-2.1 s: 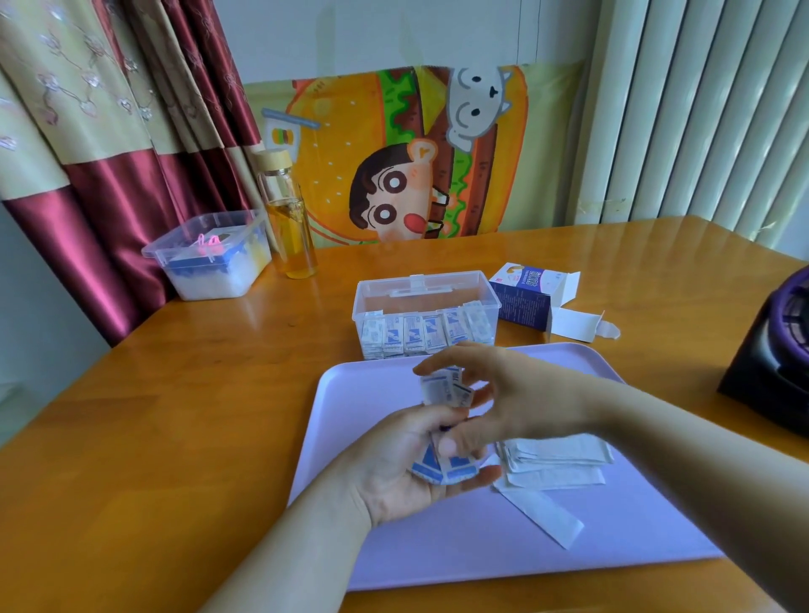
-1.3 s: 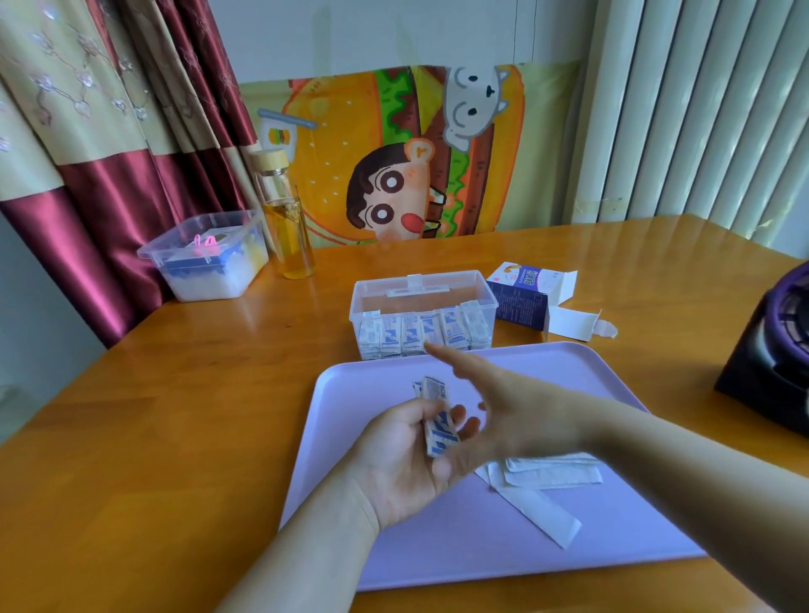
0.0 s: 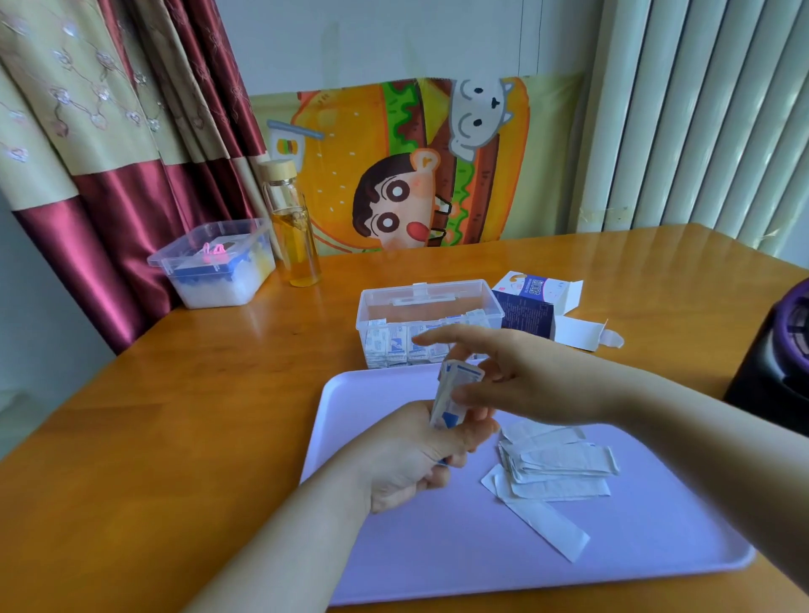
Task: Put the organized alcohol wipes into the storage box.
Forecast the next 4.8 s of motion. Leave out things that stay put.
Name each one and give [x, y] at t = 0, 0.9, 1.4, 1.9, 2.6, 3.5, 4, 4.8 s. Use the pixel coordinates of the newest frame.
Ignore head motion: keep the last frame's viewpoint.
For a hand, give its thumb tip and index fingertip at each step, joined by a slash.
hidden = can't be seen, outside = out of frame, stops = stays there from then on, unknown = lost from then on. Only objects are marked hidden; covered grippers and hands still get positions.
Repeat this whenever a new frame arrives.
small stack of blue-and-white wipe packets: [450, 398] [439, 283] [438, 307] [437, 314] hidden hidden hidden hidden
large bunch of blue-and-white wipe packets: [551, 470] [551, 470] [551, 470] [551, 470] [551, 470] [533, 463] [525, 456] [536, 467]
left hand: [497, 422]/[493, 427] [429, 280]/[436, 279] [426, 302]/[437, 306] [425, 317]/[434, 324] [436, 290]/[449, 292] [542, 509]/[556, 476] [545, 483]/[539, 424] [519, 494]/[504, 459]
right hand: [450, 383]/[412, 352] [442, 273]/[436, 258] [434, 314]/[431, 307] [432, 322]/[436, 317] [471, 296]/[464, 293] [547, 486]/[517, 430] [543, 471]/[517, 435] [549, 498]/[548, 452]

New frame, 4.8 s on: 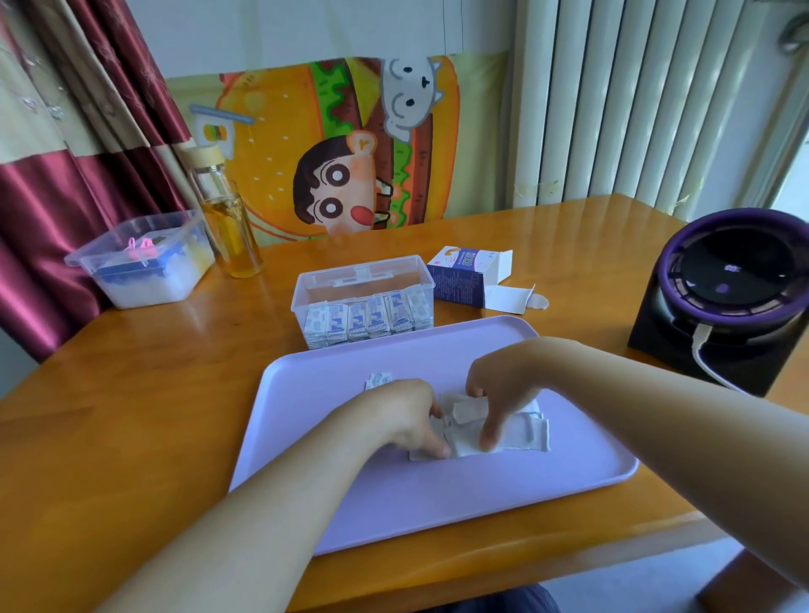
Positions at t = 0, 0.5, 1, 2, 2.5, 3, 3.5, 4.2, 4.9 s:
large bunch of blue-and-white wipe packets: [478, 427] [475, 433] [450, 347] [403, 354] [388, 421] [351, 397] [327, 392] [412, 396] [404, 416]
left hand: [448, 447]/[438, 419] [447, 452]/[433, 438] [408, 352]/[401, 341] [417, 347]/[436, 334] [397, 385]/[419, 377] [358, 381]/[368, 364] [332, 372]/[331, 350] [431, 377]/[436, 370] [410, 396]/[430, 380]
right hand: [474, 446]/[477, 407] [470, 459]/[479, 426] [422, 356]/[444, 350] [419, 367]/[412, 368] [384, 363]/[392, 348] [408, 350]/[404, 339] [375, 345]/[385, 336] [439, 348]/[428, 352] [461, 363]/[473, 356]

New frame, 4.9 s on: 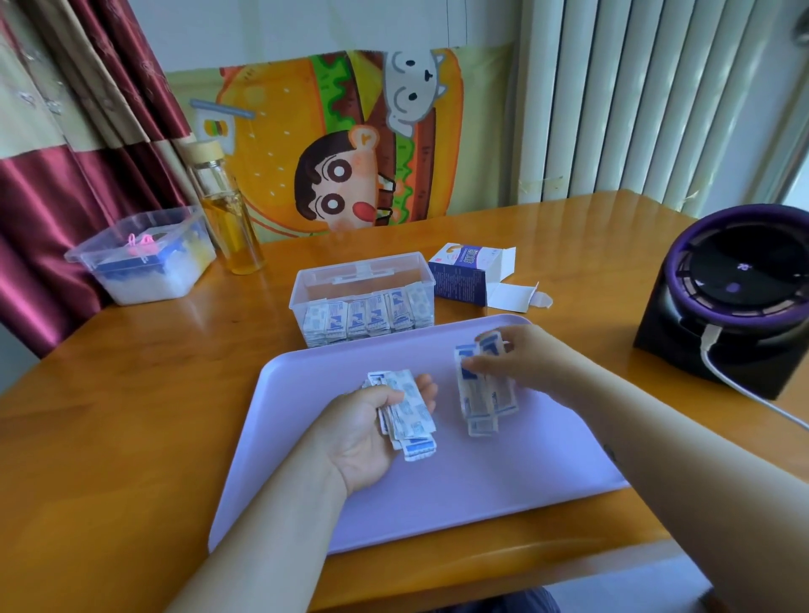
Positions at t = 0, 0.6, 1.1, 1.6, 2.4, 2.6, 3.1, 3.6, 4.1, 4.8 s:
large bunch of blue-and-white wipe packets: [404, 415] [402, 416] [347, 418] [320, 423] [384, 411] [407, 404] [430, 397] [430, 402] [425, 406] [426, 410]
left hand: [409, 396]/[429, 379] [415, 397]/[429, 378] [357, 382]/[373, 368] [347, 385]/[354, 368] [392, 390]/[406, 370] [415, 383]/[429, 364] [430, 352]/[451, 348] [438, 364]/[444, 348] [424, 393]/[426, 362] [438, 365]/[453, 356]
right hand: [461, 363]/[474, 355] [417, 364]/[432, 375] [405, 352]/[404, 352] [340, 361]/[354, 366] [427, 330]/[437, 332] [465, 338]/[481, 325] [431, 384]/[448, 370] [444, 363]/[470, 365] [454, 354]/[455, 351] [425, 378]/[443, 378]

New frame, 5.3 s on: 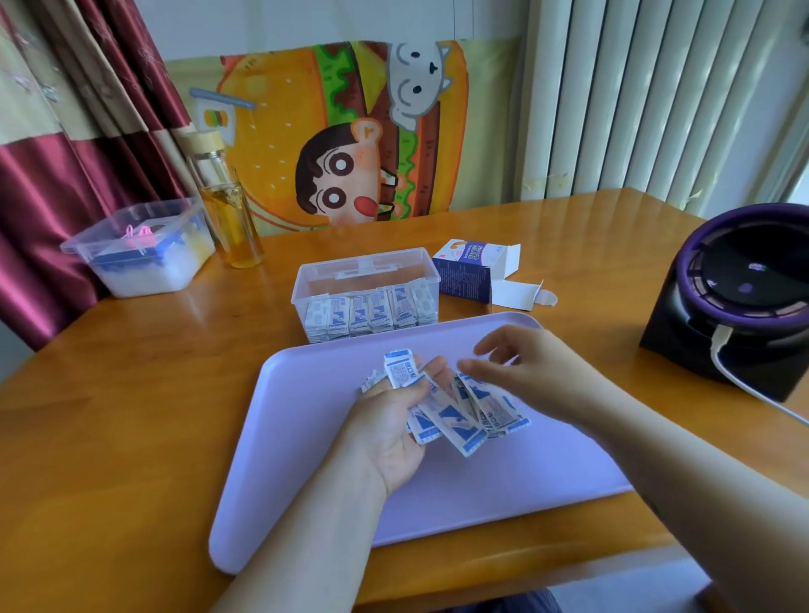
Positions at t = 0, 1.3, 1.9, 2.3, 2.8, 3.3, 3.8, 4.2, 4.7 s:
large bunch of blue-and-white wipe packets: [436, 407] [494, 400] [501, 400] [489, 404] [479, 374] stops
stack of pale patterned wipe packets: [377, 394] [377, 394] [377, 394] [379, 405] [380, 414] [368, 394] [349, 390] [357, 379] [366, 373]
left hand: [433, 380]/[433, 350] [459, 358]/[465, 357] [463, 371]/[440, 362] [429, 342]/[434, 321] [401, 417]/[364, 396] [394, 403]/[378, 395] [350, 390]/[361, 361] [359, 387]/[367, 350] [357, 372]/[358, 360]
right hand: [455, 359]/[472, 348] [483, 393]/[499, 357] [475, 405]/[490, 386] [455, 378]/[470, 357] [379, 394]/[395, 380] [374, 389]/[380, 376] [373, 388]/[366, 369] [379, 375]/[368, 366] [395, 368]/[381, 368]

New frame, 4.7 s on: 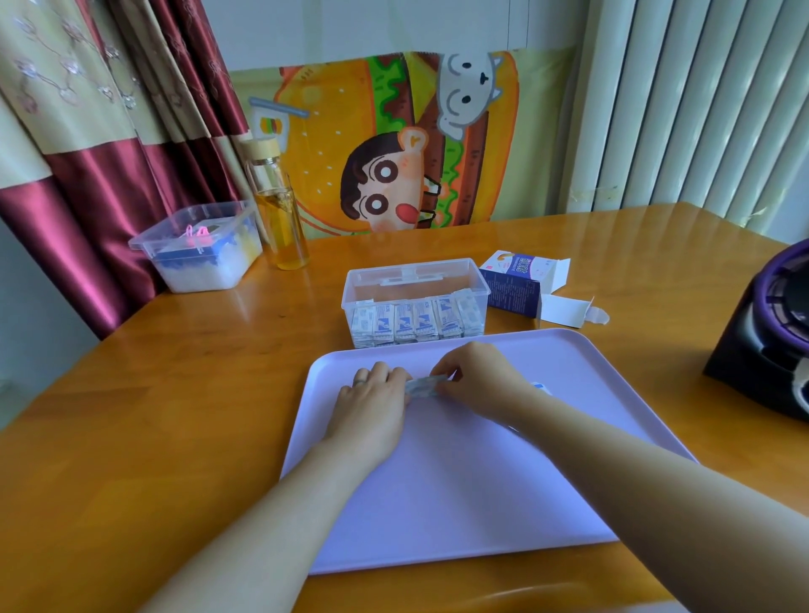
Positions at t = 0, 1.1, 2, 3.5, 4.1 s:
large bunch of blue-and-white wipe packets: [540, 391] [540, 391] [540, 391] [540, 391] [534, 422]
stack of pale patterned wipe packets: [425, 386] [424, 383] [459, 234] hidden hidden
left hand: [404, 381]/[405, 369] [393, 387]/[414, 365] [456, 242]/[452, 238] [463, 261]/[477, 266] [474, 387]/[482, 369]
right hand: [443, 380]/[428, 379] [443, 379]/[432, 376] [473, 206]/[454, 202] [498, 306]/[518, 315] [516, 434]/[516, 397]

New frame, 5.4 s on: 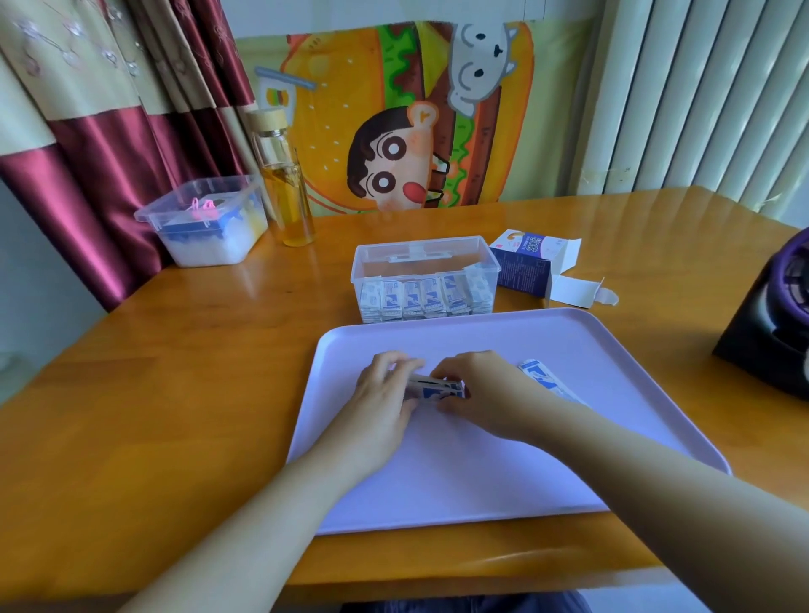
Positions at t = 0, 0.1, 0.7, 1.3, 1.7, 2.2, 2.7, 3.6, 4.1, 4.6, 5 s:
large bunch of blue-and-white wipe packets: [546, 382] [546, 382] [546, 382] [546, 382] [546, 382] [546, 382] [546, 382] [542, 398] [519, 397] [446, 346] [427, 352]
thin stack of blue-and-white wipe packets: [434, 387] [437, 388] [426, 266] [435, 216] [446, 213] [450, 266] [448, 272] hidden hidden hidden hidden
few blue-and-white wipe packets: hidden hidden hidden hidden hidden hidden hidden hidden [568, 422] [540, 409] [530, 410]
left hand: [414, 387]/[424, 348] [416, 386]/[428, 353] [442, 252]/[464, 263] [449, 210]/[471, 211] [455, 202]/[462, 217] [444, 263]/[445, 276] [438, 263]/[441, 279] [516, 394]/[518, 367] [502, 402]/[495, 395] [432, 346]/[448, 345] [414, 359]/[428, 351]
right hand: [439, 391]/[424, 377] [440, 388]/[425, 381] [437, 245]/[431, 236] [422, 262]/[418, 163] [446, 197]/[444, 186] [446, 261]/[446, 255] [444, 267]/[443, 257] [540, 391]/[586, 376] [549, 428]/[564, 401] [529, 425]/[547, 402] [525, 433]/[526, 403]

